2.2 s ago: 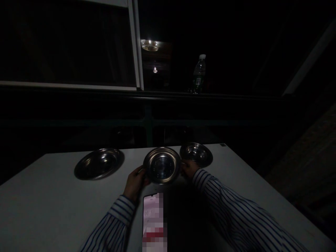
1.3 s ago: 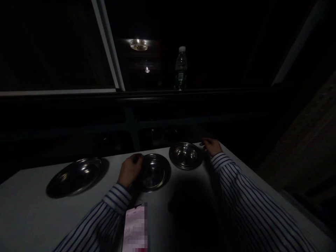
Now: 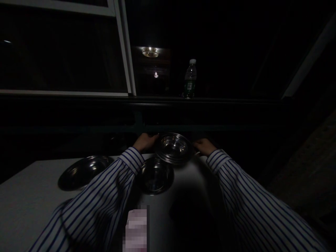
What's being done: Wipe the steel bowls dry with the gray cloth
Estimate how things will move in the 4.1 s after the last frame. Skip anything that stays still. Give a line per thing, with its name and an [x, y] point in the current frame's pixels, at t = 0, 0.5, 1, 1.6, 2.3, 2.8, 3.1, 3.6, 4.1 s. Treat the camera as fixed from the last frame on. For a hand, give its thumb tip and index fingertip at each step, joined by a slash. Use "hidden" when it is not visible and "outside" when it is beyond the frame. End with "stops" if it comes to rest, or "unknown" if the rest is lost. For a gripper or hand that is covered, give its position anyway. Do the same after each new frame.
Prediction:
stack of steel bowls: [175, 148] [154, 171] [155, 175] [176, 166] [186, 165] stops
gray cloth: [187, 216] hidden hidden hidden hidden [182, 200] [179, 213] hidden hidden
left hand: [159, 136]/[156, 142] [140, 161]/[135, 172] [142, 167]/[135, 177] [164, 159]/[163, 168] [159, 165]/[159, 161] [131, 205]/[134, 202] [109, 226]/[111, 216] [77, 213]/[84, 213] [77, 194]/[80, 192]
right hand: [192, 145]/[190, 149] [170, 163]/[170, 168] [172, 166]/[174, 171] [189, 160]/[190, 166] [199, 181]/[193, 175] [184, 217]/[176, 201] [167, 223]/[163, 203] [122, 198]/[126, 201] [85, 188]/[88, 188]

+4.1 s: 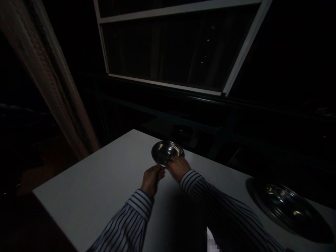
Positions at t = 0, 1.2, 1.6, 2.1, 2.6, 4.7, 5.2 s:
steel bowl: [168, 153] [166, 154] [169, 151] [196, 154] [212, 182] [215, 187] [214, 186]
gray cloth: hidden hidden hidden hidden outside [212, 183] [216, 177]
left hand: [161, 166]/[163, 166] [156, 152]/[157, 157] [159, 151]/[159, 147] [178, 161]/[176, 154] [197, 184]/[195, 177] [200, 177]/[201, 175] [199, 179]/[197, 172]
right hand: [168, 165]/[167, 165] [168, 161]/[168, 161] [173, 159]/[171, 157] [220, 158]/[213, 155] [285, 246]/[264, 223] [205, 184]/[202, 180] [212, 176]/[208, 174]

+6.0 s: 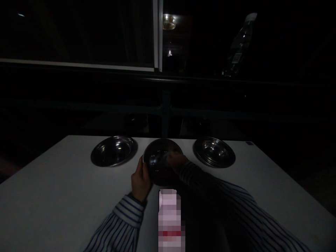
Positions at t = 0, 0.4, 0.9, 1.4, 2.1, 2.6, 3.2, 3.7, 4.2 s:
gray cloth: [169, 160] [165, 152] [168, 166] [165, 158] [161, 148] [166, 165] [161, 148] [153, 156] [144, 164]
left hand: [146, 164]/[142, 156] [145, 165]/[142, 156] [142, 164]/[140, 155] [142, 163]/[139, 155] [142, 163]/[139, 155] [141, 162]/[138, 154] [144, 161]/[143, 154] [140, 162]/[141, 155] [137, 161]/[146, 164]
right hand: [168, 161]/[167, 160] [163, 154]/[161, 153] [167, 174]/[162, 173] unknown

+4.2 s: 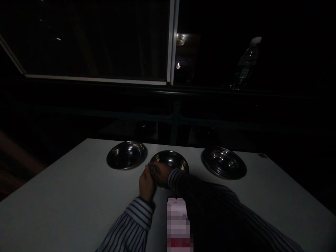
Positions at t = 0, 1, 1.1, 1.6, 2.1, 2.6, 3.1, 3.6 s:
gray cloth: [153, 169] [161, 165] [154, 168] [163, 164] [163, 164] [147, 169] [150, 168] [156, 178]
left hand: [148, 166]/[156, 169] [150, 168]/[155, 168] [148, 168]/[153, 168] [147, 168]/[152, 167] [146, 168]/[151, 168] [139, 166]/[151, 171] [145, 168]/[151, 169] [147, 169]/[150, 168]
right hand: [153, 172]/[149, 167] [160, 164]/[157, 159] [155, 171]/[152, 167] [162, 166]/[158, 164] [163, 166]/[161, 162] [148, 176]/[146, 177] [151, 179]/[146, 175] [153, 181]/[149, 179]

